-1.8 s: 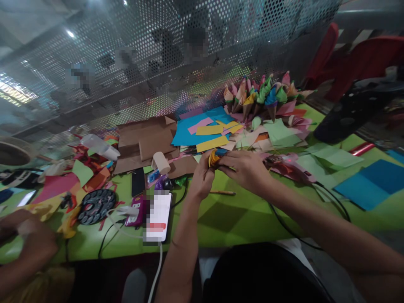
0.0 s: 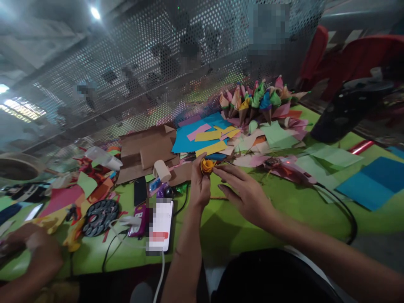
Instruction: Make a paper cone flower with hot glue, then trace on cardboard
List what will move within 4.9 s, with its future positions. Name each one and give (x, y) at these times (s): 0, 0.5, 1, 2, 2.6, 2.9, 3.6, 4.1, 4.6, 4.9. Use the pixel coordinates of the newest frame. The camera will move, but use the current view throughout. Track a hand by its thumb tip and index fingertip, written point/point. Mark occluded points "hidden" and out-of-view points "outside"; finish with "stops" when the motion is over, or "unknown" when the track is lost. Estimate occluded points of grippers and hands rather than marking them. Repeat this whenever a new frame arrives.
right hand: (222, 185)/(209, 171) (221, 187)/(209, 171) (223, 187)/(208, 169) (225, 176)/(214, 161) (223, 177)/(209, 166) (221, 180)/(207, 166) (222, 172)/(212, 171) stops

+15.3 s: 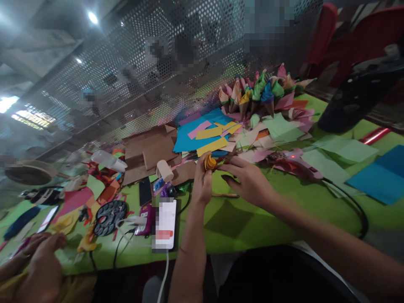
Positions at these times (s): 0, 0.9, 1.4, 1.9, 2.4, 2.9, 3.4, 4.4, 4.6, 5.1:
yellow paper swirl cone flower: (210, 163) (214, 164) (215, 164) (215, 164) (217, 164) (218, 164) stops
left hand: (209, 170)/(209, 153) (213, 173)/(215, 154) (213, 174)/(217, 154) (214, 174)/(218, 155) (214, 174)/(219, 155) (214, 174)/(220, 156) (214, 176)/(217, 156) (214, 173)/(220, 159) stops
right hand: (226, 176)/(214, 171) (218, 170)/(215, 169) (217, 170)/(218, 172) (220, 169)/(221, 173) (221, 169)/(222, 173) (220, 171)/(225, 174) (219, 172)/(221, 175) (222, 174)/(224, 176) stops

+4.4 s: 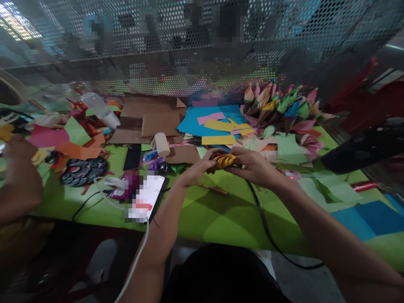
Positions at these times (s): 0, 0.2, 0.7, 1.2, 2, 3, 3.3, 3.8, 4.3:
yellow paper swirl cone flower: (224, 161) (225, 161) (225, 160) (224, 161) (223, 157) (221, 153) (223, 154) stops
left hand: (216, 164)/(225, 153) (217, 159)/(226, 154) (216, 154)/(227, 152) (221, 173)/(229, 153) stops
right hand: (224, 167)/(224, 170) (224, 168)/(222, 170) (225, 167)/(222, 171) (226, 168)/(226, 172) (222, 165)/(218, 163) (227, 160)/(226, 163) (223, 163)/(220, 164) (224, 164)/(219, 163) (225, 164)/(222, 167)

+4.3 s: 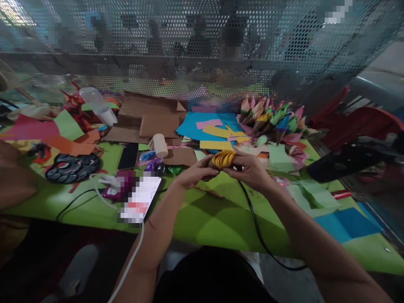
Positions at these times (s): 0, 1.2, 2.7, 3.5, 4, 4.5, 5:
left hand: (220, 174)/(222, 161) (214, 172)/(218, 162) (223, 169)/(216, 157) (226, 175)/(225, 163) (224, 168)/(229, 158) (216, 158)/(217, 157) (209, 153)/(214, 166)
right hand: (223, 167)/(221, 170) (226, 166)/(221, 169) (240, 155)/(238, 142) (233, 163)/(221, 160) (229, 160)/(218, 157) (228, 160)/(219, 151) (231, 153)/(230, 156)

